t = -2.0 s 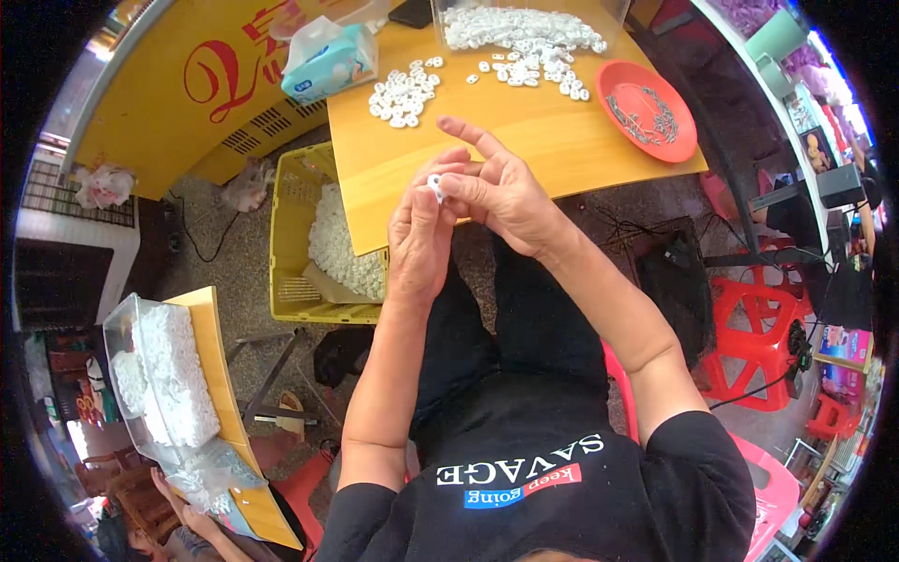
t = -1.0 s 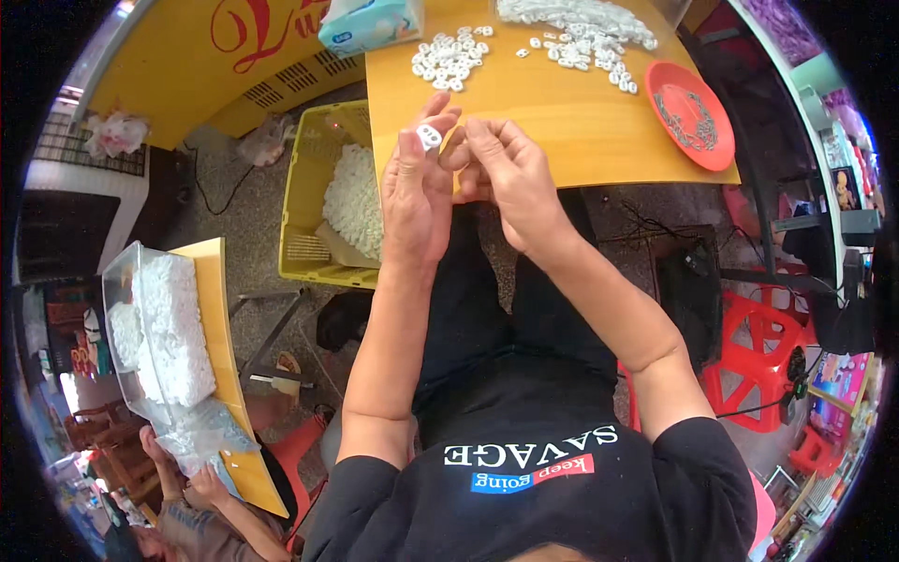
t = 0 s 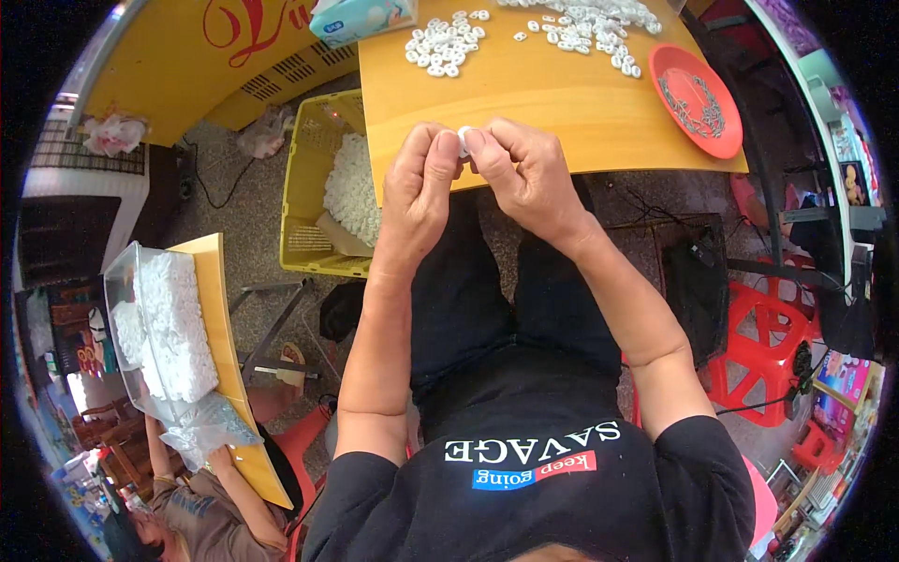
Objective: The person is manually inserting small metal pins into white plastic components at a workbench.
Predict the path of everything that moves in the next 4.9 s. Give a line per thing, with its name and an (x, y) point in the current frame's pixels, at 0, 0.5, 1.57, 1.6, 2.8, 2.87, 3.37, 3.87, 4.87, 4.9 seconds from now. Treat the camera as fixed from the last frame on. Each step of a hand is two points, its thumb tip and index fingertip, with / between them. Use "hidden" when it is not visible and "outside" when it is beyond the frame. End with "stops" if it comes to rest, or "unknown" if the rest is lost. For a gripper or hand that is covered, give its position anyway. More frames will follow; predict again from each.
white oval plastic housing: (465, 138) (477, 129) (485, 140) (486, 140) (481, 145) (479, 150) (477, 161) (470, 190) (498, 151) (498, 150)
small white plastic insert with holes: (456, 141) (474, 147) hidden hidden (474, 155) (472, 159) (470, 169) hidden hidden hidden
left hand: (451, 136)/(457, 154) (457, 141)/(468, 159) (469, 143)/(470, 163) (468, 143)/(470, 164) (448, 153)/(472, 130) (454, 157)/(478, 124) (466, 168)/(501, 141) (469, 205)/(493, 175) (487, 154)/(482, 162) (488, 153)/(483, 162)
right hand: (473, 136)/(472, 151) (483, 127)/(481, 151) (494, 132)/(500, 154) (494, 133)/(500, 156) (494, 135)/(481, 168) (493, 137)/(480, 170) (490, 157)/(469, 172) (480, 191)/(461, 199) (507, 152)/(505, 161) (507, 151)/(505, 159)

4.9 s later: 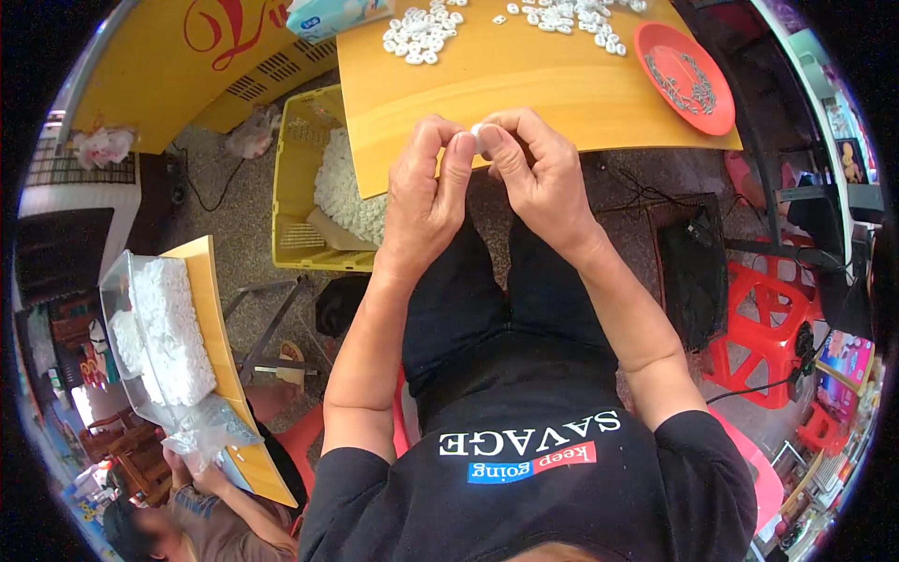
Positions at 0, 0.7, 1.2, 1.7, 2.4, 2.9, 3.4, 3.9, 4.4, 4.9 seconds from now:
white oval plastic housing: (478, 133) (522, 104) (508, 117) hidden hidden (524, 150) (540, 151) (546, 156) (548, 150) (550, 145)
small white plastic insert with holes: hidden (475, 138) (487, 137) (493, 140) (502, 156) (499, 152) (508, 166) (522, 169) (531, 168) (531, 161)
left hand: (468, 137)/(463, 147) (458, 129)/(474, 146) (471, 130)/(486, 145) (481, 137)/(487, 144) (488, 151)/(497, 157) (491, 151)/(496, 159) (500, 163)/(508, 170) (515, 168)/(517, 174) (523, 167)/(516, 179) (525, 160)/(516, 174)
right hand: (486, 133)/(485, 142) (534, 96)/(512, 95) (524, 103)/(497, 100) (533, 122)/(509, 120) (522, 150)/(517, 150) (531, 138)/(508, 135) (558, 156)/(539, 134) (563, 165)/(549, 141) (562, 159)/(552, 139) (565, 152)/(554, 133)

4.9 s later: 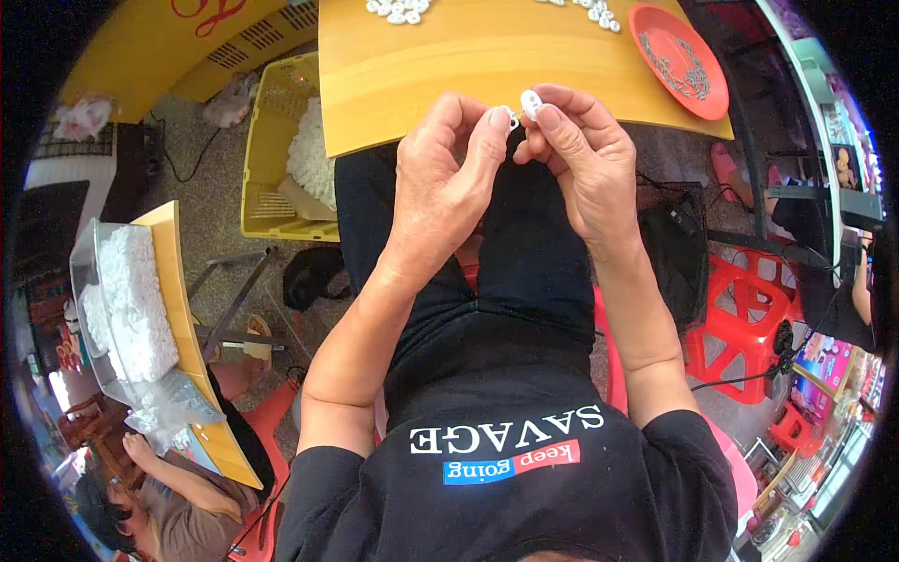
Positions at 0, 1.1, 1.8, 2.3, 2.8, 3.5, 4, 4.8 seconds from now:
white oval plastic housing: (531, 104) (515, 104) (499, 107) (486, 106) (484, 111) (486, 129) (491, 103) (499, 104)
small white plastic insert with holes: (510, 119) (509, 119) (489, 117) (482, 117) (474, 118) (478, 137) (480, 110) (490, 108)
left hand: (503, 117)/(492, 133) (504, 114)/(501, 129) (483, 118)/(484, 130) (480, 112)/(480, 125) (473, 117)/(496, 99) (481, 136)/(512, 116) (477, 120)/(475, 107) (495, 114)/(493, 124)
right hand: (547, 111)/(536, 93) (529, 114)/(520, 95) (511, 119)/(503, 91) (499, 118)/(490, 94) (507, 115)/(506, 66) (514, 134)/(512, 68) (505, 117)/(493, 89) (511, 107)/(494, 96)

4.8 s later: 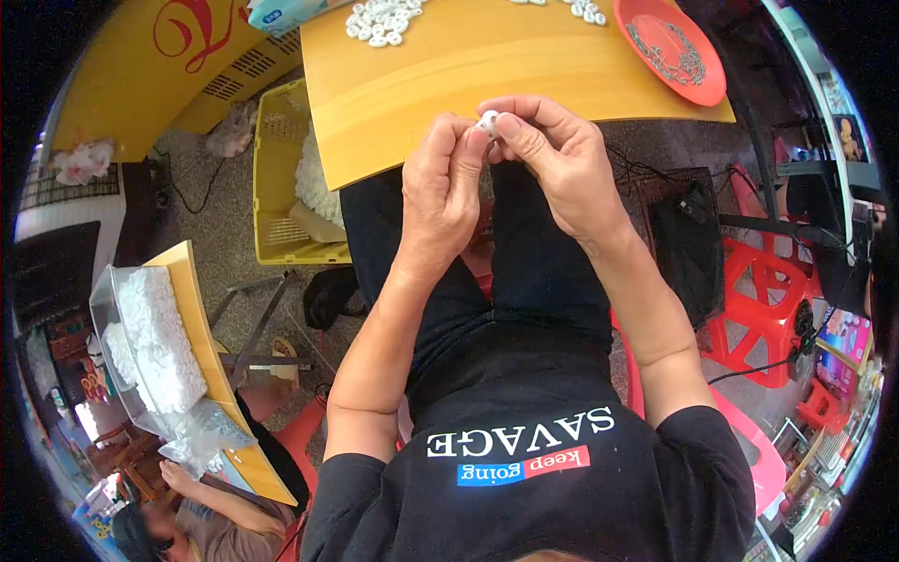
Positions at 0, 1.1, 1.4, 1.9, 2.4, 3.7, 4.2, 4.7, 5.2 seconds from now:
white oval plastic housing: (490, 122) hidden hidden hidden (487, 75) (510, 89) hidden hidden hidden
small white plastic insert with holes: (482, 128) hidden hidden hidden hidden (448, 102) (465, 111) (478, 113) (480, 115)
left hand: (487, 134)/(487, 143) (471, 87)/(480, 71) (472, 89)/(481, 70) (474, 88)/(482, 71) (461, 94)/(460, 86) (439, 106)/(455, 106) (464, 114)/(467, 114) (470, 116)/(475, 121) (471, 129)/(465, 103)
right hand: (502, 125)/(484, 114) (507, 84)/(503, 77) (509, 86)/(502, 80) (508, 86)/(501, 80) (492, 74)/(490, 67) (527, 85)/(504, 73) (501, 106)/(481, 100) (497, 116)/(487, 109) (505, 108)/(495, 110)

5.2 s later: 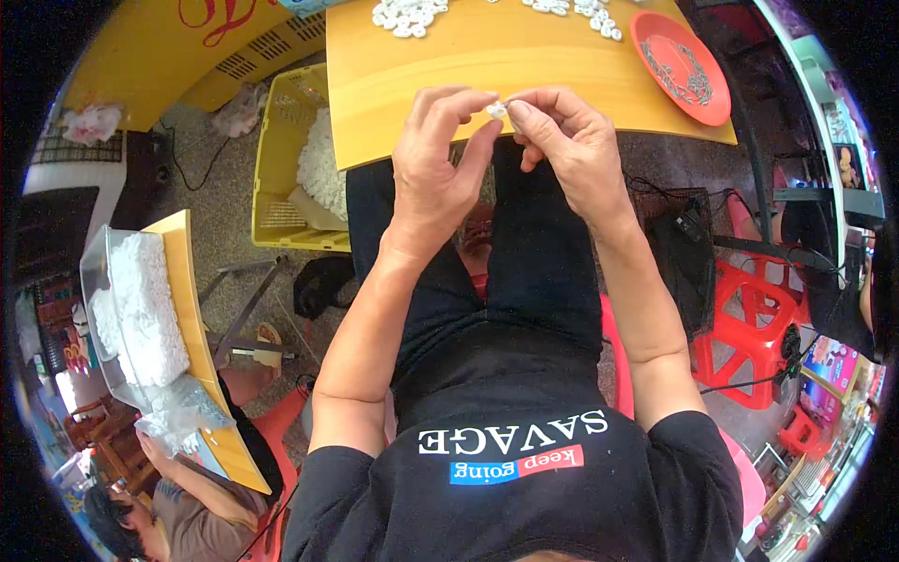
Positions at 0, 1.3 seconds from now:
left hand: (486, 122)/(484, 96) (478, 106)/(504, 136)

